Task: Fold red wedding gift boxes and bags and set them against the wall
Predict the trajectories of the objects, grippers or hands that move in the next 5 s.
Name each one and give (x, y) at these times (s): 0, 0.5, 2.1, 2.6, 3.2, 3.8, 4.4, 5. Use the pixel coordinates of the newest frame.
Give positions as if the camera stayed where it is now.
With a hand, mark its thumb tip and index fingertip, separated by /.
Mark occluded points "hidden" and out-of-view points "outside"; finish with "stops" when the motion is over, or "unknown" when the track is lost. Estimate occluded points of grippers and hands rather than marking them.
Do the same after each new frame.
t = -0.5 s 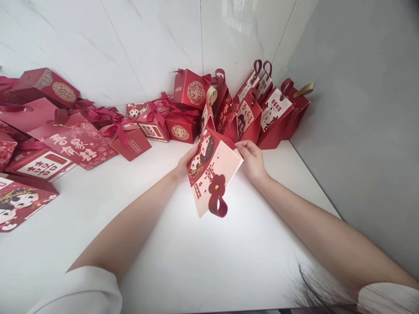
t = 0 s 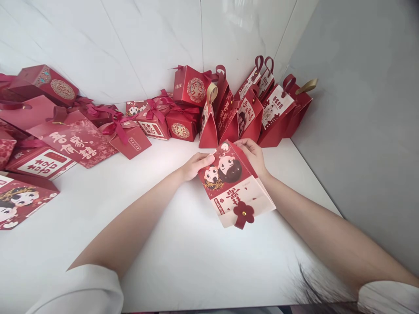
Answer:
red and cream wedding gift box with flower clasp: (232, 181) (225, 131) hidden (220, 145) (221, 140) stops
left hand: (214, 156)/(222, 165) (206, 150)/(212, 147) unknown
right hand: (237, 143)/(236, 146) (236, 143)/(236, 144) (218, 163)/(215, 157) (218, 161)/(216, 159) (218, 162)/(216, 159) (218, 162)/(216, 158) (218, 162)/(216, 158) (224, 159)/(215, 151)

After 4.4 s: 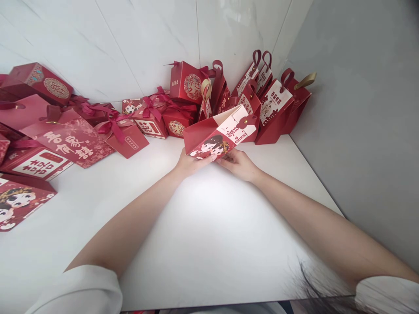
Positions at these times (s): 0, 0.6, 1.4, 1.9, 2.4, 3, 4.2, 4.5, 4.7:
red and cream wedding gift box with flower clasp: (218, 135) (218, 137) (218, 164) (216, 160) (221, 160) (221, 159) (219, 152) (231, 132) (230, 131)
left hand: (216, 157)/(212, 144) (191, 152)/(198, 138) (207, 198)/(219, 164) (209, 189)/(218, 164) (214, 191)/(221, 169) (217, 184)/(222, 169) unknown
right hand: (216, 160)/(214, 156) (222, 157)/(213, 149) (227, 144)/(217, 144) (228, 140)/(220, 140) (227, 140)/(221, 146) (228, 139)/(218, 147) (233, 142)/(220, 151) (248, 136)/(235, 135) (244, 136)/(236, 135)

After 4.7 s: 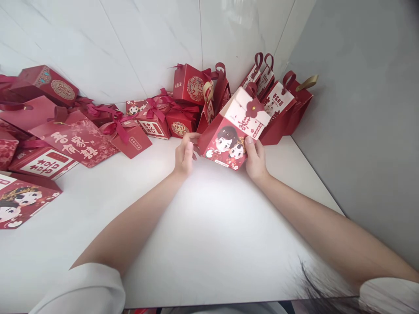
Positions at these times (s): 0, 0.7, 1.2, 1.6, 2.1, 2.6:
red and cream wedding gift box with flower clasp: (232, 132) (216, 148) (216, 148) (212, 152) (214, 149) (186, 164)
left hand: (192, 143)/(202, 138) (204, 147)/(207, 143) (204, 146)/(207, 147) unknown
right hand: (247, 137)/(238, 135) (231, 146)/(231, 146) (231, 145)/(226, 147) (226, 150)/(222, 150) (229, 147)/(224, 147) (223, 162)/(219, 175)

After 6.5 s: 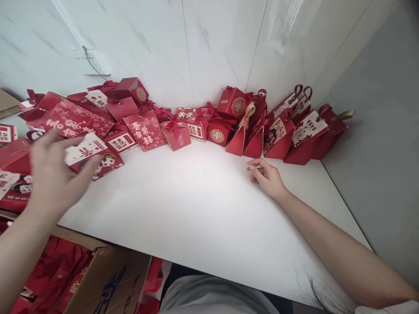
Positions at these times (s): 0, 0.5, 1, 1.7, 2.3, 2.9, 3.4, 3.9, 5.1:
red wedding gift box with gold ribbon handle: (238, 138) (238, 138) (229, 149) (236, 169) (238, 156) (240, 152) stops
left hand: (102, 158)/(86, 138) (248, 136)/(235, 125) (222, 123)/(218, 133) (241, 153)/(235, 157) (234, 146)/(236, 150) (228, 140)/(240, 146) stops
right hand: (249, 165)/(248, 165) (264, 156)/(262, 155) (267, 154)/(263, 153) (245, 170)/(243, 163) (247, 164)/(246, 159) (251, 159)/(245, 156) stops

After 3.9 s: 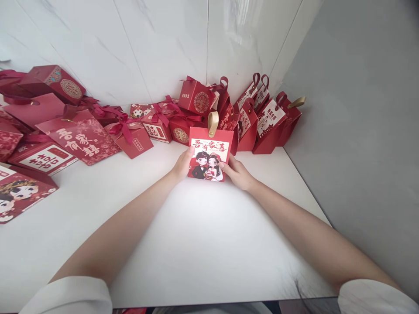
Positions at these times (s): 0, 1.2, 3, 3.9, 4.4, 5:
red wedding gift box with gold ribbon handle: (209, 154) (210, 155) (223, 150) (218, 143) stops
left hand: (193, 144)/(208, 146) (194, 145)/(208, 148) (213, 180)/(213, 142) (204, 163)/(214, 138) stops

